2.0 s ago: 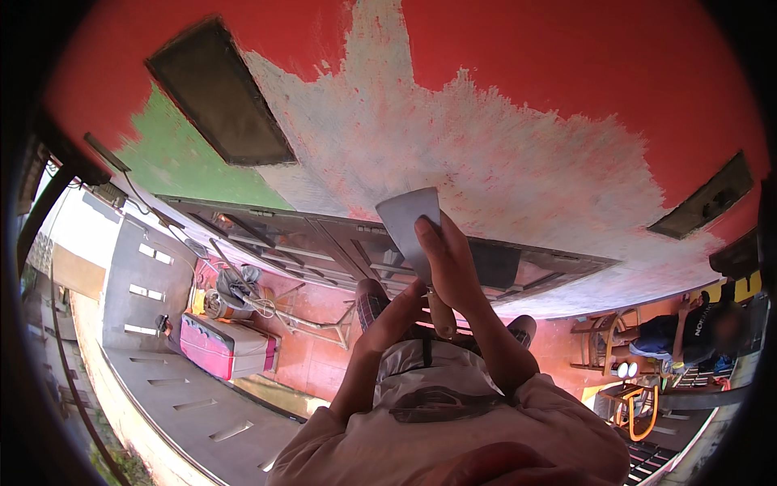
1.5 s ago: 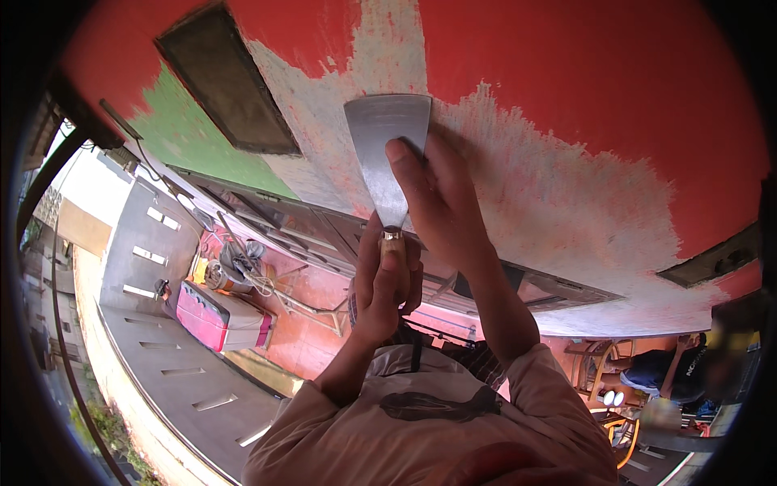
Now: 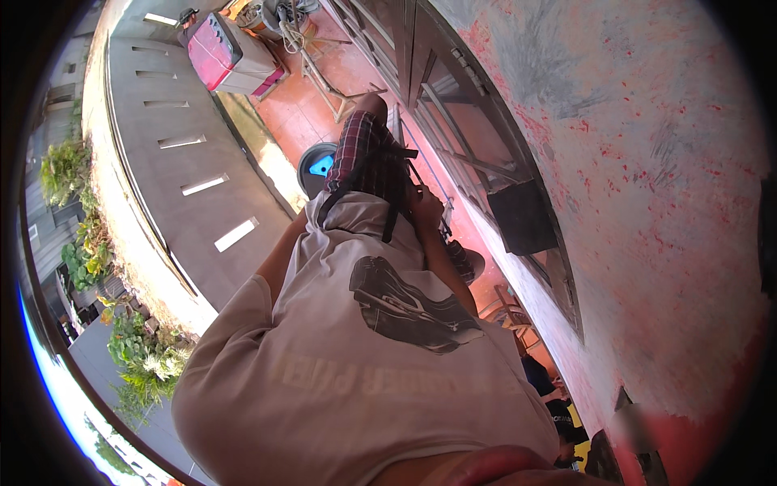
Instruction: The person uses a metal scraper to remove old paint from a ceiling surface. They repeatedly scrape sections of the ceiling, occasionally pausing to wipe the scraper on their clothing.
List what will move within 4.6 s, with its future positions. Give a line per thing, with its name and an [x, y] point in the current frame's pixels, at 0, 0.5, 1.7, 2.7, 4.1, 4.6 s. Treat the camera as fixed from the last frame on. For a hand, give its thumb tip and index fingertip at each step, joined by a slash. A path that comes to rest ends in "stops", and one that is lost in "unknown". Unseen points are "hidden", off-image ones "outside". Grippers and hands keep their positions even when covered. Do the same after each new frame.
metal paint scraper: hidden hidden [327, 212] [307, 185] [627, 96] [697, 83]
left hand: [314, 202]/[313, 206] [323, 215]/[321, 219] [337, 232]/[333, 237] [311, 199]/[305, 206] [558, 193]/[546, 173] [595, 204]/[579, 185]
right hand: [410, 189]/[417, 189] [412, 186]/[418, 188] [418, 195]/[422, 198] [413, 189]/[419, 192] [682, 116]/[645, 84] unknown

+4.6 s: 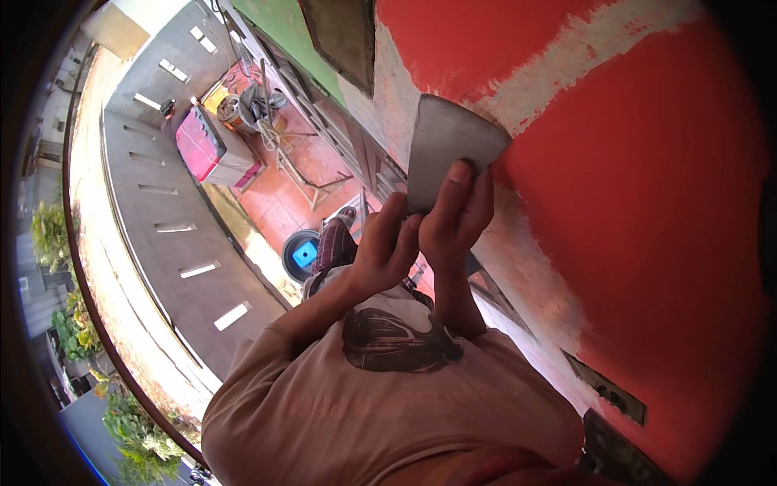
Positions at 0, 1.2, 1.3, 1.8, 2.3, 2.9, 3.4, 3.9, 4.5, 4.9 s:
metal paint scraper: [439, 164] [452, 120] [448, 129] [464, 111] [447, 136] [450, 134] [458, 120] [474, 95] [447, 126] [444, 118]
left hand: [414, 223]/[412, 219] [409, 197]/[417, 197] [410, 195]/[416, 196] [419, 199]/[424, 201] [411, 210]/[418, 212] [417, 200]/[420, 206] [417, 199]/[417, 198] [425, 207]/[422, 194] [385, 215]/[415, 178] [382, 207]/[410, 173]
right hand: [453, 168]/[441, 158] [469, 130]/[456, 148] [474, 128]/[462, 142] [485, 129]/[469, 134] [475, 139]/[460, 147] [479, 131]/[466, 122] [488, 120]/[473, 116] [508, 113]/[478, 92] [481, 120]/[460, 113] [444, 130]/[475, 97]

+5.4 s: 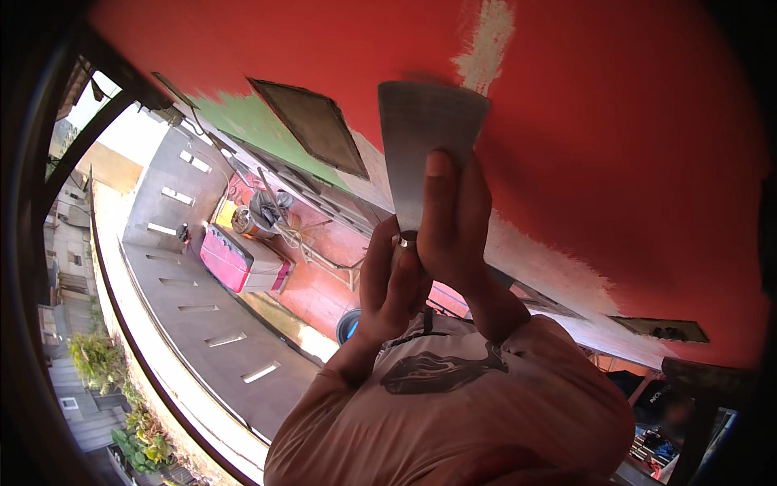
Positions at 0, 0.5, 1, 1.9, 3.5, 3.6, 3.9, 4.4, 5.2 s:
metal paint scraper: [419, 164] [411, 149] [417, 136] [417, 195] [427, 209] [427, 209] [424, 195] [424, 189] [431, 163]
left hand: [400, 254]/[410, 219] [395, 252]/[404, 211] [401, 244]/[406, 196] [406, 265]/[412, 238] [413, 276]/[420, 255] [412, 275]/[422, 254] [411, 270]/[414, 241] [410, 269]/[407, 236] [402, 255]/[408, 224]
right hand: [433, 167]/[425, 144] [426, 152]/[413, 125] [436, 135]/[426, 109] [426, 205]/[438, 182] [426, 215]/[430, 199] [427, 213]/[429, 199] [432, 198]/[430, 187] [427, 198]/[434, 172] [441, 172]/[438, 141]

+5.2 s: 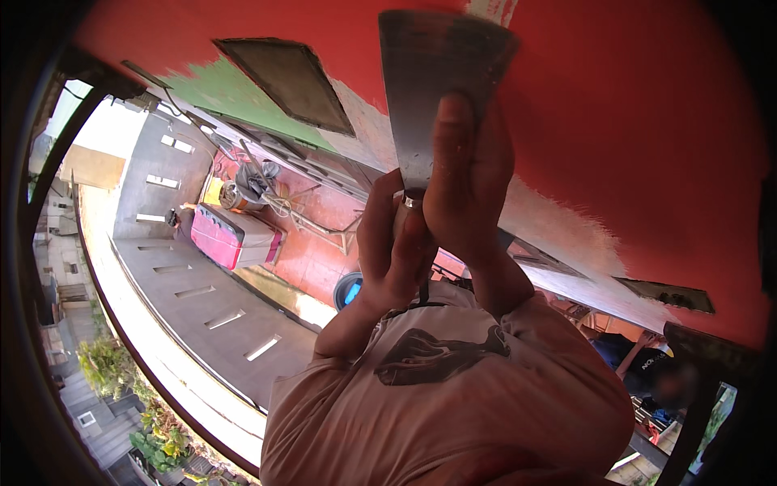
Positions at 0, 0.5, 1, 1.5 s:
metal paint scraper: [426, 107] [416, 150] [417, 119] [416, 119]
left hand: [397, 217]/[401, 181] [407, 232]/[415, 205] [395, 227]/[399, 192] [387, 232]/[401, 183]
right hand: [441, 115]/[434, 81] [423, 146]/[426, 124] [426, 131]/[430, 93] [438, 108]/[418, 78]

